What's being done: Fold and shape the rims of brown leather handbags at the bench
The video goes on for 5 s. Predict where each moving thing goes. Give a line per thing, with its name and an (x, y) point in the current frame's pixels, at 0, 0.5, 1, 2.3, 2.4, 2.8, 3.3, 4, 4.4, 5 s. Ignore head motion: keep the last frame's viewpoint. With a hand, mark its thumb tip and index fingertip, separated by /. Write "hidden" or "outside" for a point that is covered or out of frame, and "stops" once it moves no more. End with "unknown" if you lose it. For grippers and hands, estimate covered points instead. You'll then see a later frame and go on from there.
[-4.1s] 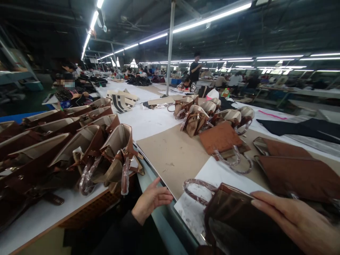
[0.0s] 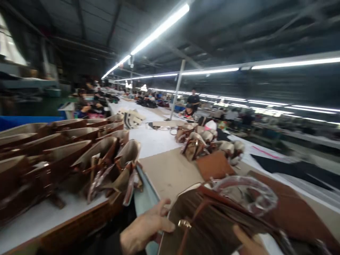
brown leather handbag with olive panels: (212, 223) (238, 249) outside outside outside outside outside outside outside outside
left hand: (174, 229)/(177, 203) (200, 214)/(207, 209) (220, 208)/(227, 218) (272, 247)/outside (272, 246)/outside (269, 251)/outside (273, 244)/outside (268, 241)/(270, 251) (265, 240)/(271, 250) (265, 240)/(269, 246)

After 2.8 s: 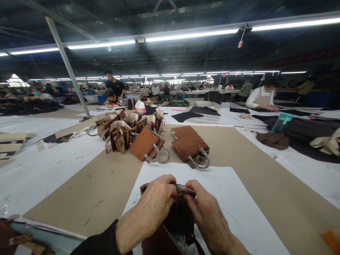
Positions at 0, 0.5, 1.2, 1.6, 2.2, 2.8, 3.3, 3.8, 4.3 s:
brown leather handbag with olive panels: (173, 221) (170, 223) (169, 219) (171, 219) (171, 217) (169, 213) (167, 216) (165, 219) (160, 219)
left hand: (171, 196)/(175, 203) (171, 189)/(176, 200) (170, 188)/(172, 194) (169, 189)/(173, 192) (169, 189)/(171, 191) (172, 186)/(172, 189) (171, 186)/(171, 190) (164, 194)/(162, 192) (145, 193)/(145, 195)
right hand: (189, 194)/(185, 196) (186, 192)/(180, 195) (184, 189)/(181, 198) (186, 189)/(183, 189) (184, 192)/(181, 197) (182, 188)/(180, 194) (179, 184)/(177, 193) (176, 186)/(173, 194) (162, 184)/(165, 191)

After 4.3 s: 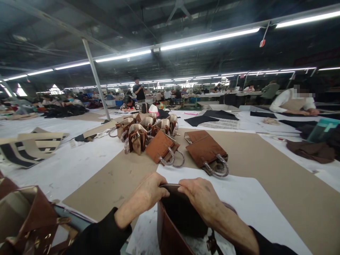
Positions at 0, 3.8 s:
left hand: (166, 194)/(166, 196) (149, 182)/(152, 177)
right hand: (182, 187)/(185, 195) (234, 186)/(230, 183)

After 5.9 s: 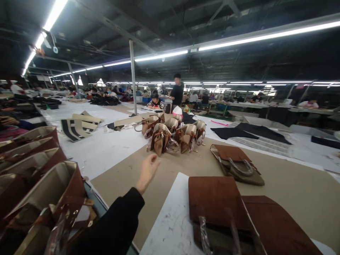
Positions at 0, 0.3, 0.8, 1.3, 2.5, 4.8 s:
brown leather handbag with wrapped handles: (276, 228) hidden hidden hidden (284, 243) (284, 243)
open brown handbag with beige lining: (160, 139) (160, 139) (160, 139) (158, 138) (183, 182) (177, 233)
left hand: (159, 162)/(158, 158) (152, 151)/(146, 143) (151, 153)/(147, 151) (151, 155)/(149, 150) (159, 166)/(165, 168) outside/(151, 214)

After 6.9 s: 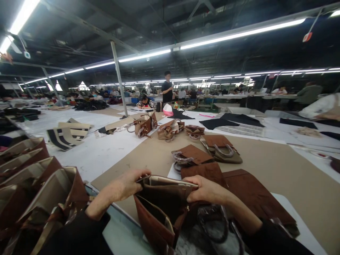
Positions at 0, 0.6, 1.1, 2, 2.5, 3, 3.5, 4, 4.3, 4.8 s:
open brown handbag with beige lining: (164, 211) (169, 210) (170, 207) (170, 209) (171, 208) (169, 206) (166, 205) (164, 205) stops
left hand: (138, 189)/(152, 177) (172, 194)/(175, 193) (174, 195)/(187, 193) (177, 198)/(188, 203) (165, 185)/(165, 188) (151, 179)/(154, 183) (150, 176)/(152, 176) stops
right hand: (190, 203)/(182, 194) (189, 199)/(183, 192) (191, 191)/(184, 187) (190, 195)/(186, 193) (188, 188)/(188, 193) (186, 185)/(181, 180) (182, 187)/(179, 181) (178, 184)/(176, 181) (177, 180)/(176, 181) (174, 174)/(173, 178)

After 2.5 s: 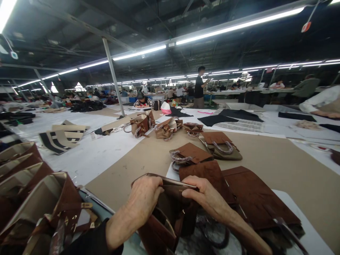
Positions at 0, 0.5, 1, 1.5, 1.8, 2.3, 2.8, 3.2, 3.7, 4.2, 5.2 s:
open brown handbag with beige lining: (167, 214) (166, 212) (162, 210) (160, 210) (160, 208) (158, 209) (157, 208) (157, 208) (160, 207) stops
left hand: (160, 189)/(161, 192) (146, 183)/(149, 188) (144, 179)/(146, 180) (146, 179)/(145, 180) (145, 178)/(146, 179) (145, 177)/(147, 178) (144, 177)/(147, 178) (145, 176)/(147, 177) (148, 174)/(155, 172) (148, 174)/(156, 175) (148, 175)/(154, 175)
right hand: (185, 191)/(185, 197) (183, 189)/(178, 182) (179, 190)/(176, 183) (175, 187)/(173, 184) (174, 183)/(173, 183) (170, 176)/(170, 180) (165, 173)/(165, 178) (161, 172)/(161, 178) (182, 192)/(178, 172) (181, 179)/(178, 182) (177, 179)/(175, 179)

